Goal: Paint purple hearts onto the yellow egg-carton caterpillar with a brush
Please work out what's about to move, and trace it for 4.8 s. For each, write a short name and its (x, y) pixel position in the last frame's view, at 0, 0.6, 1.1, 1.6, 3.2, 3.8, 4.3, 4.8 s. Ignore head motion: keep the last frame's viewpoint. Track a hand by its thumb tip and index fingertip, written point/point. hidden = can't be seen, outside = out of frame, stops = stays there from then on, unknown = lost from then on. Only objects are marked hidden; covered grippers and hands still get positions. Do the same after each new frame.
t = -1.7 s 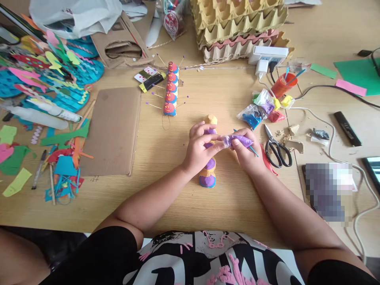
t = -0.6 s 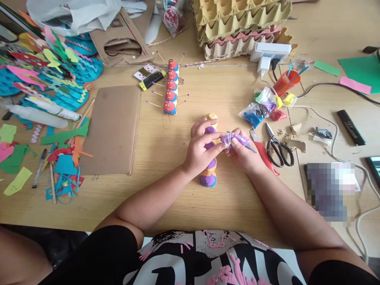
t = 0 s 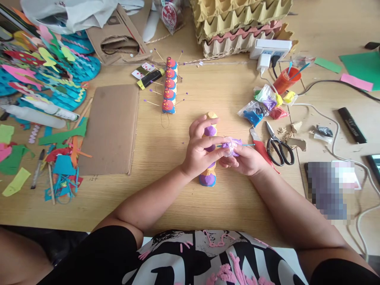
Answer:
small plastic bag of purple clay: (232, 147) (240, 132) (234, 134) (232, 141) (227, 144) (228, 144) (236, 133) (233, 130)
left hand: (228, 148)/(224, 143) (217, 134)/(217, 135) (225, 141)/(211, 115) (226, 141)/(217, 122) (222, 140)/(213, 122) (222, 139)/(212, 122) (189, 122)/(216, 126) (212, 133)/(222, 123)
right hand: (231, 141)/(231, 157) (245, 124)/(239, 134) (230, 137)/(227, 132) (230, 137)/(230, 138) (227, 138)/(226, 140) (227, 138)/(228, 142) (231, 131)/(236, 117) (229, 137)/(227, 137)

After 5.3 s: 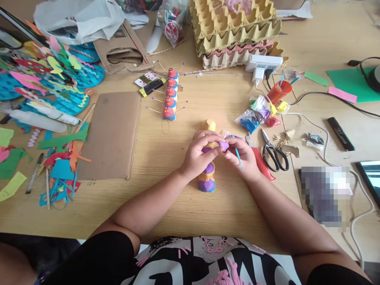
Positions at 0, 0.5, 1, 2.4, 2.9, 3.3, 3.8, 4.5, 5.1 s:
left hand: (224, 148)/(224, 142) (227, 151)/(226, 141) (227, 152)/(228, 141) (223, 146)/(220, 151) (221, 142)/(211, 155) (218, 142)/(218, 149) (225, 147)/(223, 145) (225, 146)/(223, 143) (220, 142)/(218, 144)
right hand: (221, 154)/(221, 146) (228, 146)/(226, 158) (230, 142)/(228, 156) (226, 146)/(226, 158) (225, 145)/(229, 161) (225, 144)/(226, 153) (231, 140)/(227, 155) (226, 143)/(225, 147) (224, 145)/(224, 149)

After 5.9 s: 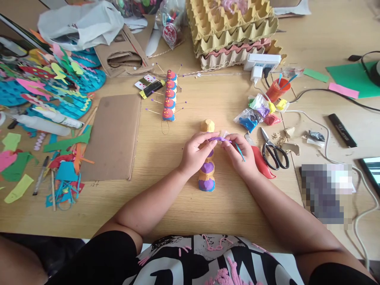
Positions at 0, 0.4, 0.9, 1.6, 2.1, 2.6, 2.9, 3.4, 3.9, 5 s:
thin teal stick tool: (240, 151) (240, 147) (225, 132) (227, 130) (225, 130) (224, 131) (224, 130) (228, 129) hidden (226, 131)
small piece of purple clay: (217, 139) (218, 134) (207, 123) (208, 123) (208, 123) (208, 122) (208, 122) (211, 123) (210, 122) (207, 126)
left hand: (217, 140)/(218, 134) (199, 125)/(201, 124) (198, 122)/(200, 117) (199, 125)/(207, 123) (202, 126)/(209, 126) (201, 126)/(209, 125) (202, 128)/(208, 122) (204, 129)/(212, 120) (202, 129)/(211, 120) (199, 120)/(202, 120)
right hand: (223, 141)/(222, 144) (221, 135)/(222, 140) (210, 122)/(213, 127) (213, 120)/(217, 127) (212, 121)/(215, 127) (211, 123)/(214, 128) (212, 124)/(214, 128) (214, 123)/(219, 125) unknown

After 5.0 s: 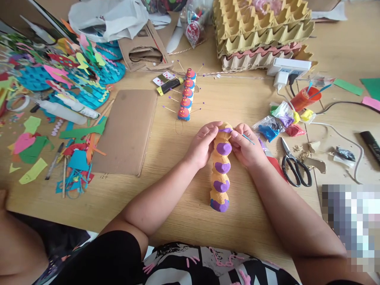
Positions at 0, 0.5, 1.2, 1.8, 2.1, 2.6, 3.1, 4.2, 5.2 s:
yellow egg-carton caterpillar with purple hearts: (221, 166) (222, 168) (222, 169) (223, 169) (222, 171) (222, 171) (221, 171) (214, 171) (214, 171)
thin teal stick tool: (248, 139) (246, 139) (245, 140) (247, 140) (245, 141) (244, 141) (243, 141) (251, 141) (242, 148)
left hand: (219, 124)/(220, 124) (221, 128)/(219, 124) (223, 128)/(221, 126) (222, 129)/(221, 124) (223, 130)/(218, 125) (222, 128)/(215, 123) (224, 129)/(215, 116) stops
right hand: (230, 131)/(242, 135) (229, 131)/(240, 136) (227, 131)/(239, 136) (229, 130)/(239, 137) (227, 132)/(238, 138) (226, 133)/(237, 139) (224, 133)/(237, 139) (234, 132)/(238, 136) (220, 137)/(227, 136)

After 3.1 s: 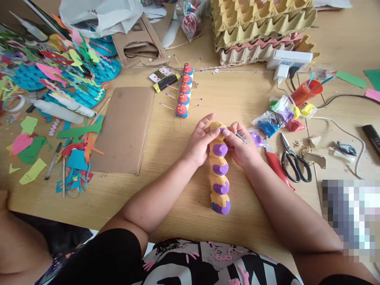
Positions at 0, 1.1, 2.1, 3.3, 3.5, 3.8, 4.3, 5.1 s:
thin teal stick tool: (241, 138) (249, 137) (240, 144) (245, 138) (247, 136) (255, 132) (251, 132) (244, 137)
left hand: (222, 125)/(213, 113) (210, 121)/(212, 115) (210, 122)/(212, 113) stops
right hand: (222, 130)/(235, 135) (231, 128)/(237, 133) (217, 133)/(226, 133) (227, 125)/(232, 128) (228, 126)/(231, 123) (236, 135)/(242, 127) (235, 140)/(240, 132) (226, 129)/(230, 136)

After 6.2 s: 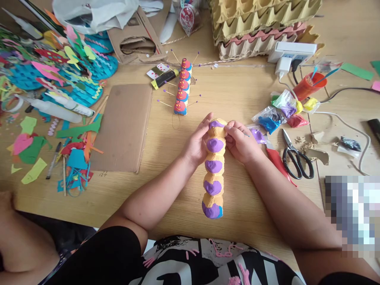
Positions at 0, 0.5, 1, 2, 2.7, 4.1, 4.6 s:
small piece of purple clay: (216, 124) (217, 125) (218, 126) (221, 128) (224, 129) (223, 134) (222, 131)
left hand: (207, 119)/(207, 111) (210, 120)/(211, 112) (212, 121)/(214, 112) (215, 121)/(213, 111) (219, 123)/(214, 111) (221, 125)/(217, 113) (217, 120)/(216, 112)
right hand: (221, 124)/(230, 131) (220, 124)/(229, 131) (225, 121)/(228, 134) (226, 122)/(220, 131) (230, 123)/(223, 129) (227, 125)/(224, 134) (229, 121)/(220, 132)

